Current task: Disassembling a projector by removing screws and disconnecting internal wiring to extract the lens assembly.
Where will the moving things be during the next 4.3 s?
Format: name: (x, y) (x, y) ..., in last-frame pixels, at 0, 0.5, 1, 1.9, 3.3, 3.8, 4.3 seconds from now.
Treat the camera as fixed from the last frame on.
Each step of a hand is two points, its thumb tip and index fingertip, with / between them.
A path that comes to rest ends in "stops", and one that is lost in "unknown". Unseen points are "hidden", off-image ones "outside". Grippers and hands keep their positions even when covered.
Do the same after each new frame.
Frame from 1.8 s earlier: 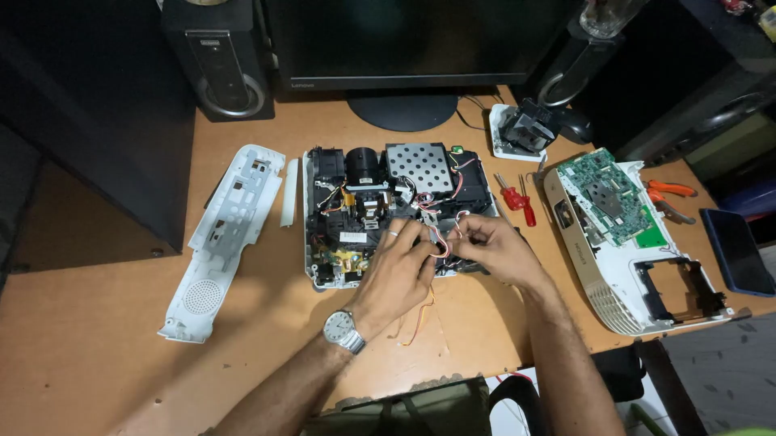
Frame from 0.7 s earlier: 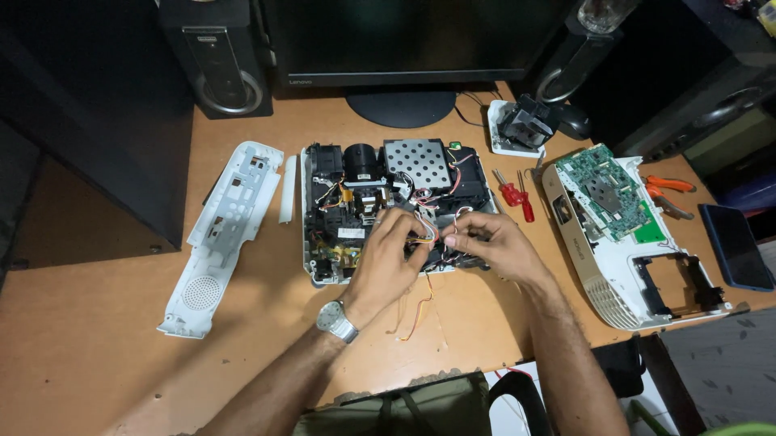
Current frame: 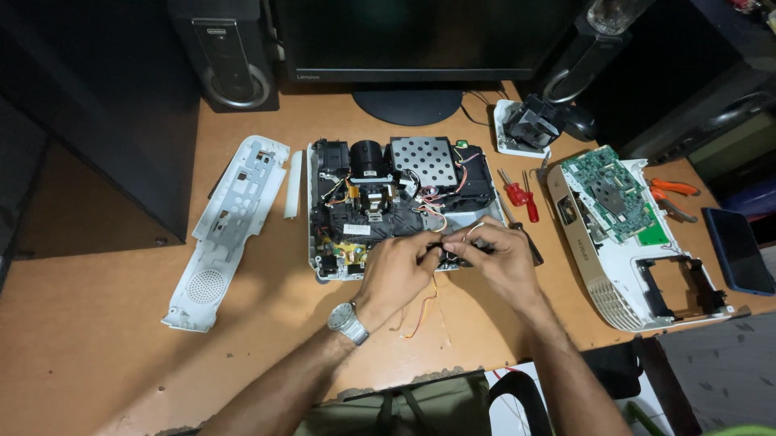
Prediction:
thin coloured wire bundle with connector: (440, 243) (442, 243) (433, 243) (439, 248) (425, 240) stops
left hand: (435, 255)/(442, 243) (441, 258)/(445, 247) (441, 254)/(443, 259) (438, 265)/(432, 260) (405, 270)/(394, 277) (312, 184)/(328, 169) (328, 180)/(327, 171)
right hand: (444, 248)/(460, 250) (444, 247)/(461, 249) (436, 246)/(443, 247) (497, 241)/(494, 240) (510, 239)/(498, 236) (511, 236)/(511, 252) (552, 224)/(560, 226)

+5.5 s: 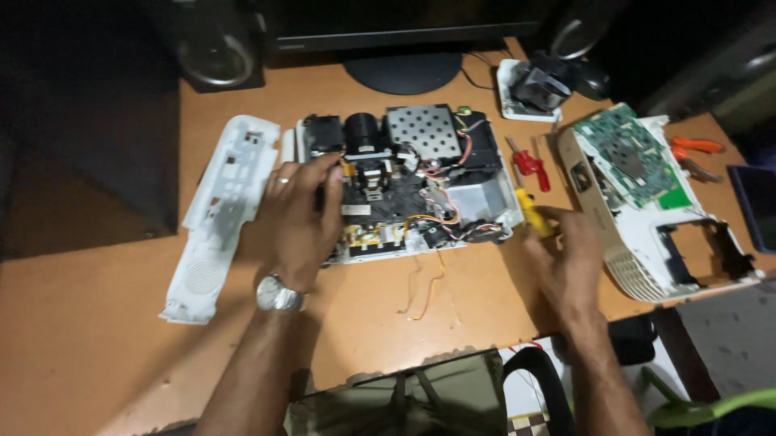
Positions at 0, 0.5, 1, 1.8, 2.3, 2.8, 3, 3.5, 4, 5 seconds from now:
yellow-handled screwdriver: (525, 201) (631, 146) (383, 160) (386, 162) (370, 166) (370, 167) (363, 166) (358, 168) (359, 170) (410, 142)
left hand: (341, 172)/(341, 152) (332, 182)/(351, 156) (377, 209)/(386, 191) (370, 212)/(384, 205) (378, 203)/(385, 202) (382, 203)/(381, 203) (381, 204)/(380, 198) (380, 201)/(376, 201) (380, 204)/(377, 206) (370, 204)/(378, 196)
right hand: (523, 232)/(538, 208) (705, 151)/(683, 115) (386, 147)/(404, 103) (367, 167)/(405, 124) (361, 159)/(358, 123) (359, 162)/(358, 127) (354, 151)/(339, 117) (358, 147)/(331, 118) (366, 156)/(338, 125) (398, 179)/(407, 127)

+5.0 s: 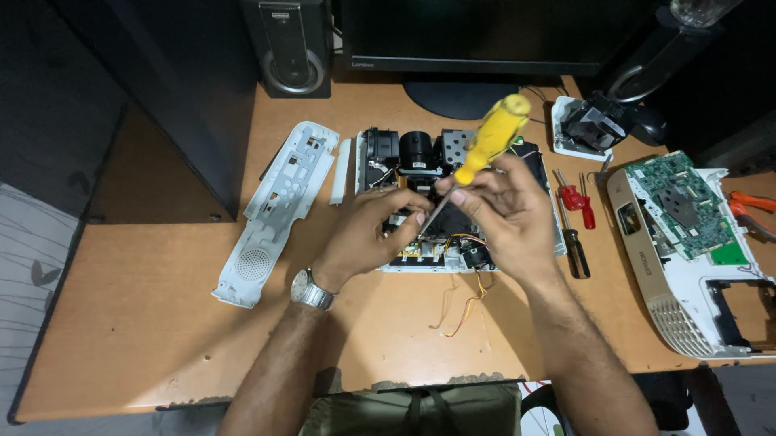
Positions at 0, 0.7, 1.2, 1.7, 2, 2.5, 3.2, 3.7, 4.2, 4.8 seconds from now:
yellow-handled screwdriver: (473, 163) (615, 120) (699, 145) (698, 147) (692, 147) (688, 147) (687, 146) (686, 147) (615, 173) (472, 123)
left hand: (422, 217)/(430, 211) (436, 220)/(437, 214) (539, 152)/(538, 150) (560, 129)/(569, 128) (555, 164)/(542, 147) (550, 153)/(542, 136) (552, 125)/(554, 119) (569, 91)/(568, 92) (450, 151)/(474, 144) (383, 178)/(392, 151)
right hand: (455, 197)/(470, 150) (585, 144)/(610, 124) (677, 154)/(684, 152) (676, 157)/(683, 155) (674, 154)/(683, 151) (671, 155)/(678, 150) (669, 154)/(675, 149) (668, 160)/(676, 156) (613, 168)/(600, 153) (452, 134)/(489, 74)

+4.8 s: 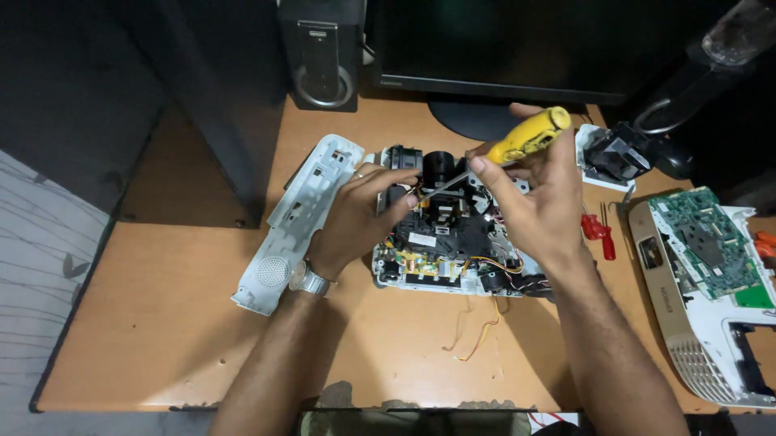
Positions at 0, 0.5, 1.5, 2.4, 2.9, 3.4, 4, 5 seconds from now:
yellow-handled screwdriver: (503, 151) (485, 137) (438, 141) (439, 141) (438, 141) (431, 143) (441, 125) (435, 143)
left hand: (409, 197)/(420, 171) (392, 188)/(402, 171) (408, 196)/(403, 203) (405, 191)/(406, 199) (399, 185)/(408, 195) (406, 189)/(415, 190) (414, 180)/(421, 181) (425, 182)/(420, 182)
right hand: (482, 161)/(524, 105) (465, 143)/(515, 78) (424, 157)/(439, 98) (426, 157)/(441, 102) (427, 156)/(440, 102) (413, 163)/(430, 130) (418, 146)/(428, 109) (416, 119)/(437, 106)

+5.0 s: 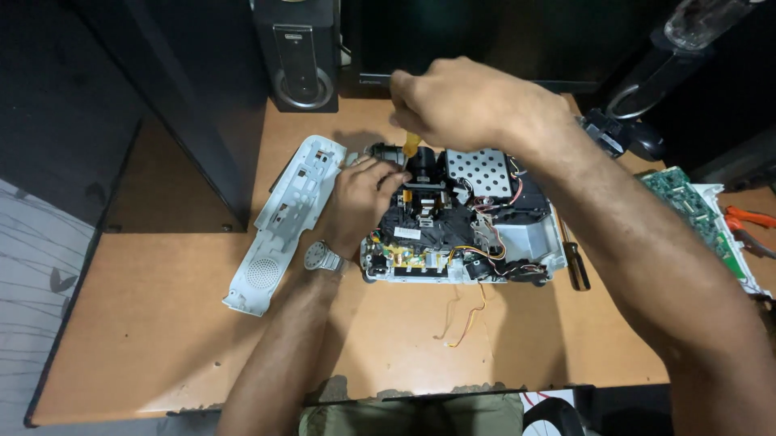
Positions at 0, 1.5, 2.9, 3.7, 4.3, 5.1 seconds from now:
yellow-handled screwdriver: (413, 137) (413, 127) (422, 128) (451, 115) (522, 115) (687, 161)
left hand: (408, 175)/(403, 176) (400, 166)/(409, 168) (396, 174)/(396, 166) (395, 178)/(407, 168) (405, 180)/(411, 169) (557, 148)/(561, 143)
right hand: (394, 115)/(413, 101) (414, 121)/(408, 70) (409, 155)/(407, 121) (434, 147)/(439, 101) (490, 139)/(512, 96) (670, 172)/(686, 164)

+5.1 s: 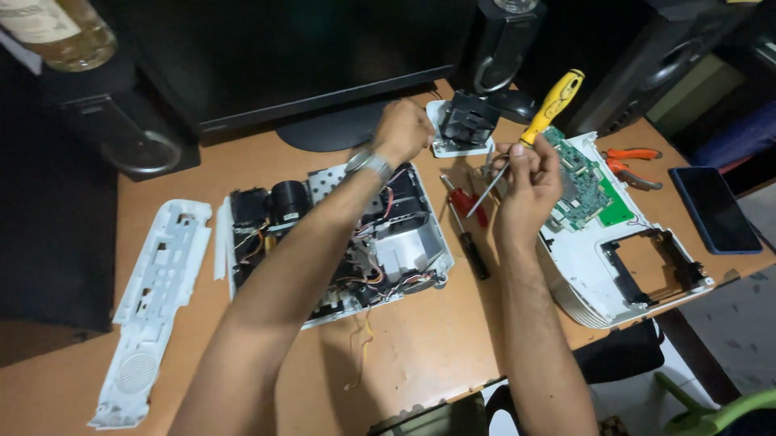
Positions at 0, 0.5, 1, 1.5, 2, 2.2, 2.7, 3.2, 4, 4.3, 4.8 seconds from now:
yellow-handled screwdriver: (531, 132) (525, 133) (521, 133) (530, 139) (400, 178) (354, 184) (366, 192) (347, 198) stops
left hand: (433, 140)/(435, 134) (441, 140)/(434, 124) (438, 139)/(433, 124) (387, 122)/(391, 125) (274, 240)/(286, 223) (264, 247)/(273, 232) stops
right hand: (519, 147)/(533, 135) (515, 147)/(525, 134) (511, 149)/(521, 136) (509, 159)/(527, 146) (424, 141)/(396, 153) (396, 144)/(352, 169) (406, 153)/(366, 187) (372, 162)/(345, 198) (355, 163)/(337, 190) (351, 168)/(335, 192) (355, 171)/(341, 194)

